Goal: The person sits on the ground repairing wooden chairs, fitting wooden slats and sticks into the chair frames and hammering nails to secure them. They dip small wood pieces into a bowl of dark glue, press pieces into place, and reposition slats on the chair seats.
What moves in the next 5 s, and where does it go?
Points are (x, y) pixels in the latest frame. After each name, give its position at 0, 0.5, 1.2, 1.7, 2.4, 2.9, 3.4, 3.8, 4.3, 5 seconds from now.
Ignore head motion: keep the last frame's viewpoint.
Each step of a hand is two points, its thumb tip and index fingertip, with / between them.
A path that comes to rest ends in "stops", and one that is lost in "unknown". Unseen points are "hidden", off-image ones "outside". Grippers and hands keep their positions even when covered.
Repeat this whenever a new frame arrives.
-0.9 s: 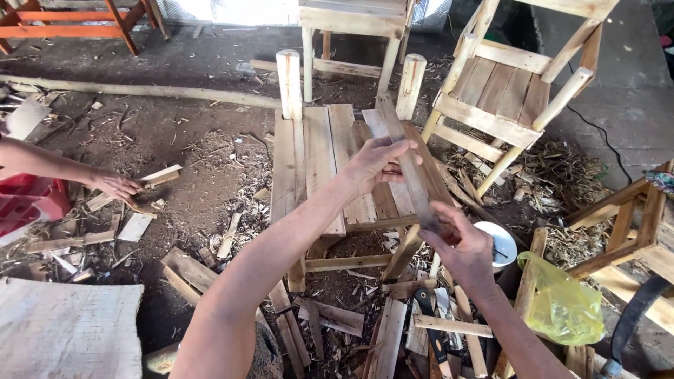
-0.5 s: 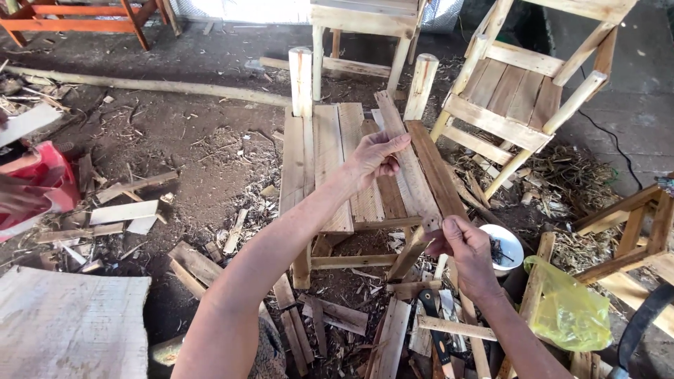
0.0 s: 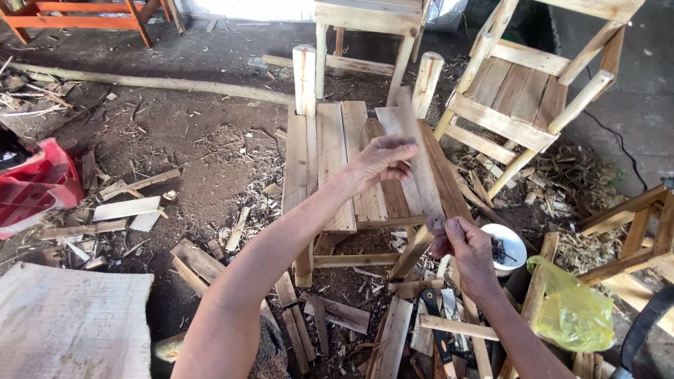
narrow wooden slat: (419, 160) (390, 152) (387, 167) (389, 169) (410, 163) (436, 159) (432, 153) (400, 125) (381, 78) (373, 98)
left hand: (419, 145)/(417, 149) (391, 147)/(387, 153) (387, 159)/(385, 164) (387, 162)/(385, 169) (400, 161)/(394, 162) (389, 161)/(387, 154) (387, 164)/(382, 149) (385, 161)/(381, 148) (381, 161)/(376, 150) (380, 162)/(375, 149)
right hand: (448, 219)/(435, 234) (461, 212)/(446, 225) (431, 220)/(425, 225) (412, 232)/(407, 211) (429, 208)/(422, 201) (436, 197)/(435, 191) (433, 193)/(432, 187) (413, 151)/(413, 148) (386, 103)/(388, 99) (383, 115)/(383, 114)

